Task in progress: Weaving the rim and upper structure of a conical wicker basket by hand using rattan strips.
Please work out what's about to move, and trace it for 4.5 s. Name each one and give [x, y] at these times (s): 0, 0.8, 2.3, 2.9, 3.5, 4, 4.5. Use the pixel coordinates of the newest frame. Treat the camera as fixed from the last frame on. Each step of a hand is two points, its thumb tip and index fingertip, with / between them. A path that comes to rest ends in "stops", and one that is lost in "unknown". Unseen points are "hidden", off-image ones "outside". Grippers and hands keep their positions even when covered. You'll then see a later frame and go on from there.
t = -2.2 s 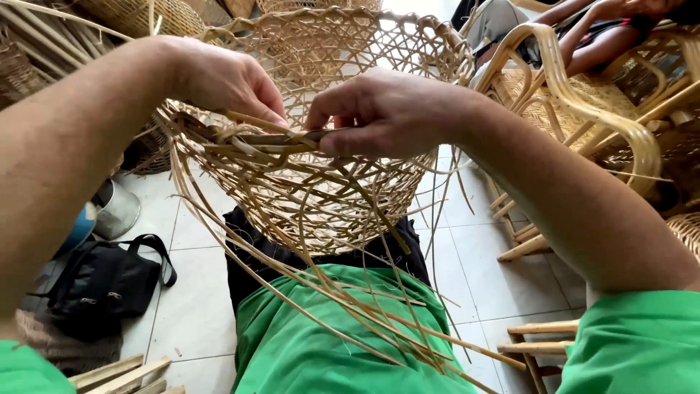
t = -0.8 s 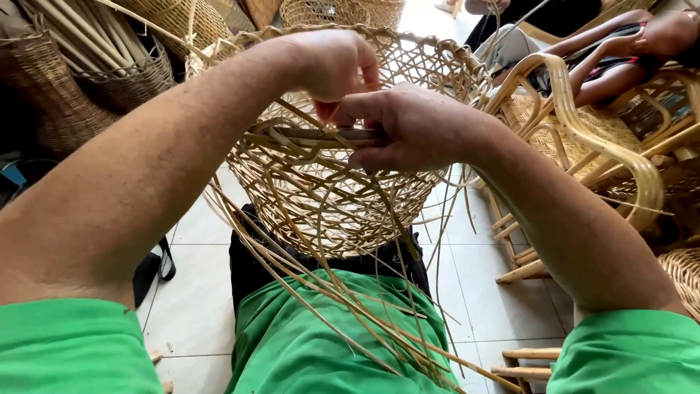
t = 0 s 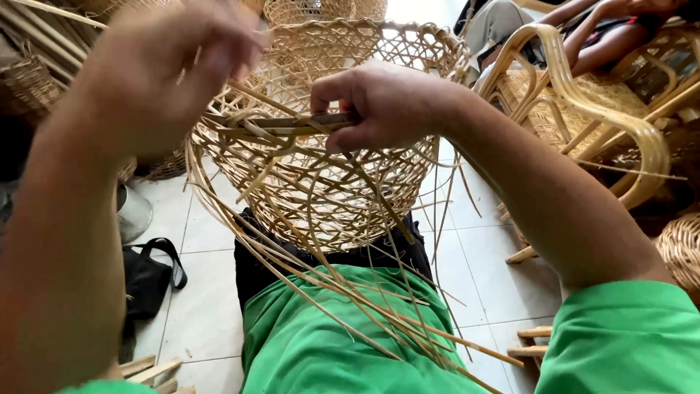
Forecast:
open-weave wicker basket: [326, 131] [310, 140] [313, 132] [305, 136] [319, 139] [335, 142] [307, 145]
left hand: [244, 62]/[258, 63] [227, 341]/[238, 314] [305, 298]/[335, 265] [314, 358]/[372, 309] [221, 154]/[260, 136] [236, 372]/[287, 330] [283, 212]/[254, 149]
right hand: [332, 151]/[333, 132] [326, 145]/[326, 130] [335, 163]/[337, 148] [320, 106]/[326, 100] unknown

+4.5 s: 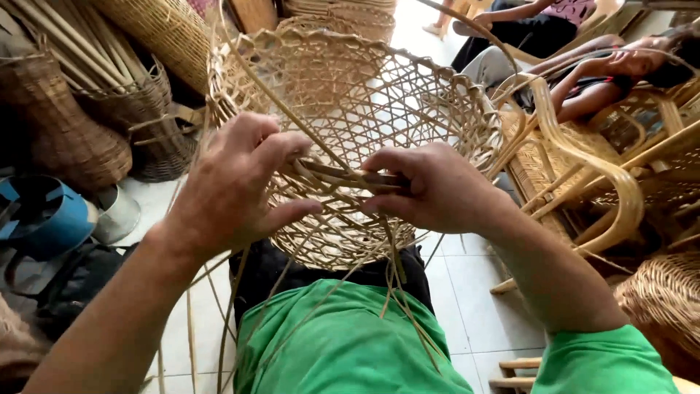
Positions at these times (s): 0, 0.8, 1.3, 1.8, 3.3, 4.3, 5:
open-weave wicker basket: [348, 148] [335, 152] [335, 140] [344, 148] [326, 151] [352, 137] [375, 145]
long rattan strip: [279, 104] [296, 99] [313, 121] [324, 136] [325, 117] [316, 70] [301, 160]
left hand: [317, 209]/[301, 146] [353, 202]/[321, 153] [344, 211]/[311, 165] [346, 208]/[316, 164] [336, 217]/[310, 159] [346, 171]/[349, 166] unknown
right hand: [365, 207]/[366, 179] [323, 124]/[283, 98] unknown

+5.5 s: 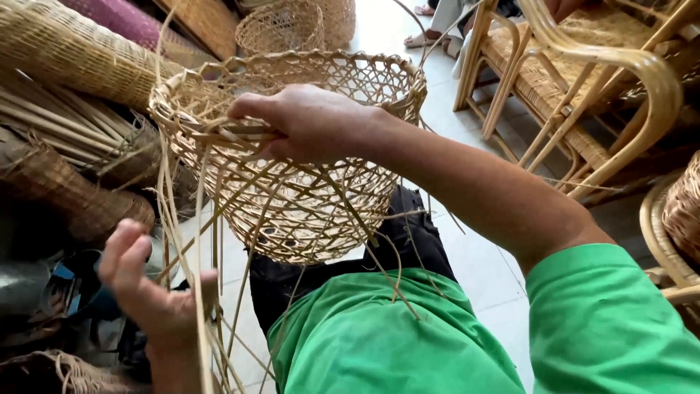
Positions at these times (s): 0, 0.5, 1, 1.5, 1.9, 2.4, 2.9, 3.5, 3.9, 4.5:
open-weave wicker basket: [293, 151] [291, 149] [296, 154] [291, 151] [272, 154] [271, 169] [280, 156] stops
long rattan strip: [200, 274] [116, 190] [145, 227] [99, 176] [392, 237] [179, 255] [253, 268] [284, 287] [306, 283] [282, 228]
left hand: [207, 280]/[138, 243] [83, 211]/[163, 198] [144, 246]/[207, 259] [163, 203]/[206, 219] [372, 228]/[356, 219] [227, 178]/[227, 181] [256, 222]/[249, 187] [276, 214]/[271, 178] [276, 196]/[273, 177] [280, 287]/[290, 255]
right hand: [262, 149]/[233, 120] [249, 139]/[261, 140] [248, 138]/[263, 150] [250, 147]/[257, 151] [251, 143]/[271, 153] [251, 138]/[267, 146] [250, 145]/[270, 152] [252, 146]/[273, 151] [255, 164]/[277, 143] [250, 136]/[270, 122]

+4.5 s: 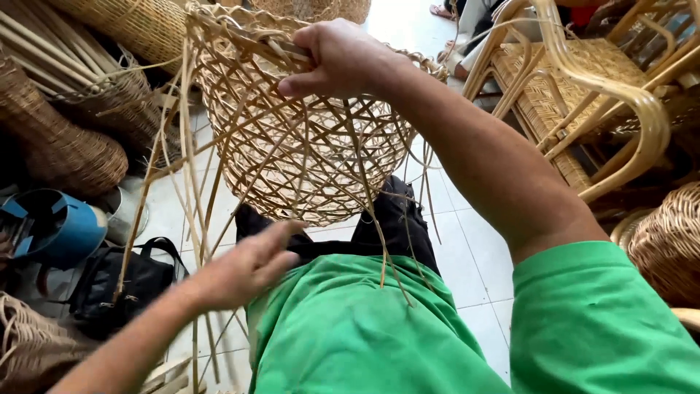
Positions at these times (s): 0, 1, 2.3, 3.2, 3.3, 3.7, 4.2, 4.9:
open-weave wicker basket: [308, 118] [298, 135] [319, 131] [312, 121] [309, 120] [309, 122] [318, 123] [313, 128]
long rattan strip: [300, 197] [280, 204] [325, 216] [373, 203] [378, 194] [383, 212] [397, 117] [380, 205]
left hand: [291, 256]/[301, 226] [298, 180]/[259, 116] [266, 169]/[275, 178] [392, 181]/[364, 156] [390, 184]/[369, 158] [356, 277]/[358, 280] [483, 158]/[483, 158] [335, 179]/[381, 165]
right hand: [284, 94]/[308, 84] [264, 97]/[290, 85] [301, 106]/[320, 92] [284, 65]/[305, 53] [285, 64]/[303, 55] [276, 67]/[292, 57] [289, 64]/[308, 53] [291, 84]/[311, 77]

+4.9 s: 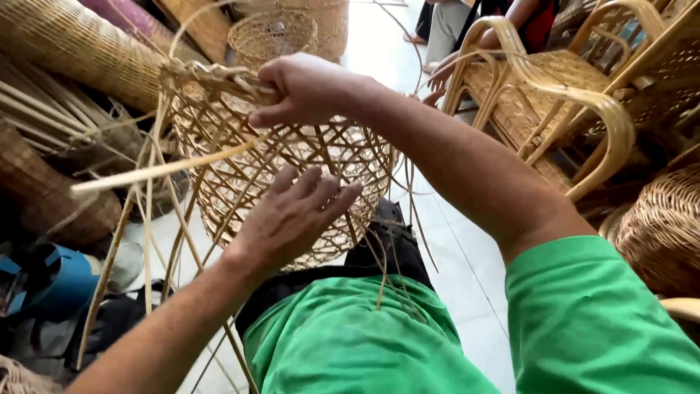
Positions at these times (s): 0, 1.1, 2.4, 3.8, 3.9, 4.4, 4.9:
open-weave wicker basket: [284, 159] [290, 156] [289, 153] [300, 152] [299, 150] [301, 152] [304, 157]
long rattan strip: [355, 224] [358, 220] [367, 238] [377, 240] [379, 239] [385, 242] [381, 256]
left hand: [311, 204]/[352, 186] [329, 194]/[334, 183] [284, 154]/[278, 153] [275, 170]/[278, 167] [275, 156]/[276, 156] [276, 174]/[294, 154] [265, 130]/[273, 112]
right hand: [260, 121]/[278, 113] [288, 132]/[292, 115] [281, 143]/[295, 119] [300, 150]/[311, 135] [299, 152]/[311, 134] [301, 155]/[312, 140] [299, 178]/[314, 156]

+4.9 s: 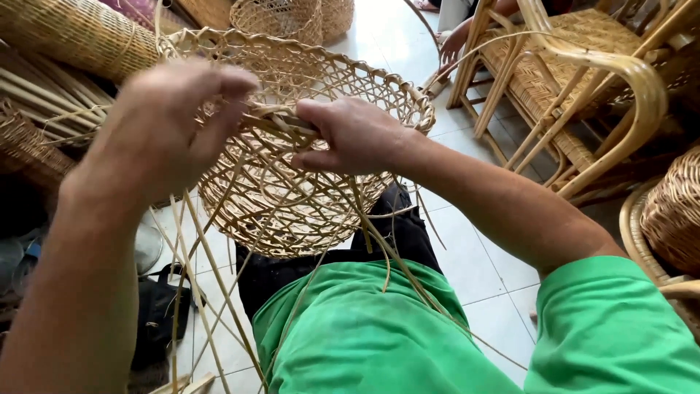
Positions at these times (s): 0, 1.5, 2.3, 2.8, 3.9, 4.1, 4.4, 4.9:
open-weave wicker basket: [301, 140] [302, 132] [281, 145] [287, 158] [284, 155] [282, 140] [273, 136] [271, 139]
left hand: [252, 112]/[261, 91] [274, 93]/[278, 80] [252, 130]/[257, 117] [300, 116]/[301, 104] [280, 87]/[283, 86] [276, 185]/[281, 158] [287, 207]/[293, 204] [197, 188]/[204, 157]
right hand: [296, 162]/[312, 138] [303, 184]/[309, 149] [303, 186]/[316, 148] [300, 184]/[308, 140] [303, 179]/[318, 146] [300, 167]/[312, 142] [300, 155]/[316, 137] [303, 150]/[313, 126]

